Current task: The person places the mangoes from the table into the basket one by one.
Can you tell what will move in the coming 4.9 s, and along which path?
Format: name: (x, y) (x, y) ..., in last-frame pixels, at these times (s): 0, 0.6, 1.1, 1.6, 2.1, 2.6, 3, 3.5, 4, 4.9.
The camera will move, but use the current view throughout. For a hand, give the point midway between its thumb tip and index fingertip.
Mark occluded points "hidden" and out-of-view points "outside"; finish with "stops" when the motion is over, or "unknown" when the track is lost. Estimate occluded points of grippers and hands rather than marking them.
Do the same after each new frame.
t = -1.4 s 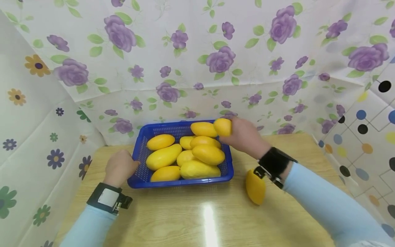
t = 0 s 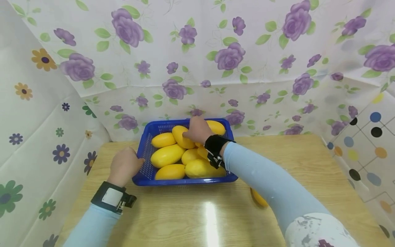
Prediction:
yellow-orange mango: (259, 195) (259, 195) (259, 195) (259, 195) (259, 195) (265, 189) (266, 188) (265, 172) (248, 134) (175, 139)
right hand: (187, 133) (192, 129) (209, 121) (238, 133) (250, 173) (252, 186) (253, 185) (253, 170) (238, 133) (172, 135)

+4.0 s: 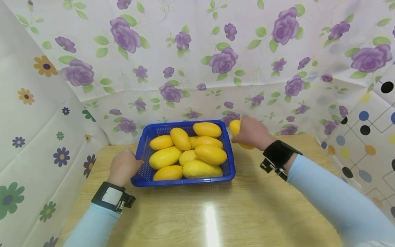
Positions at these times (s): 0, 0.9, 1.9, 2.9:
yellow-orange mango: (241, 134) (172, 140) (172, 152) (174, 153)
right hand: (233, 134) (169, 137) (170, 147) unknown

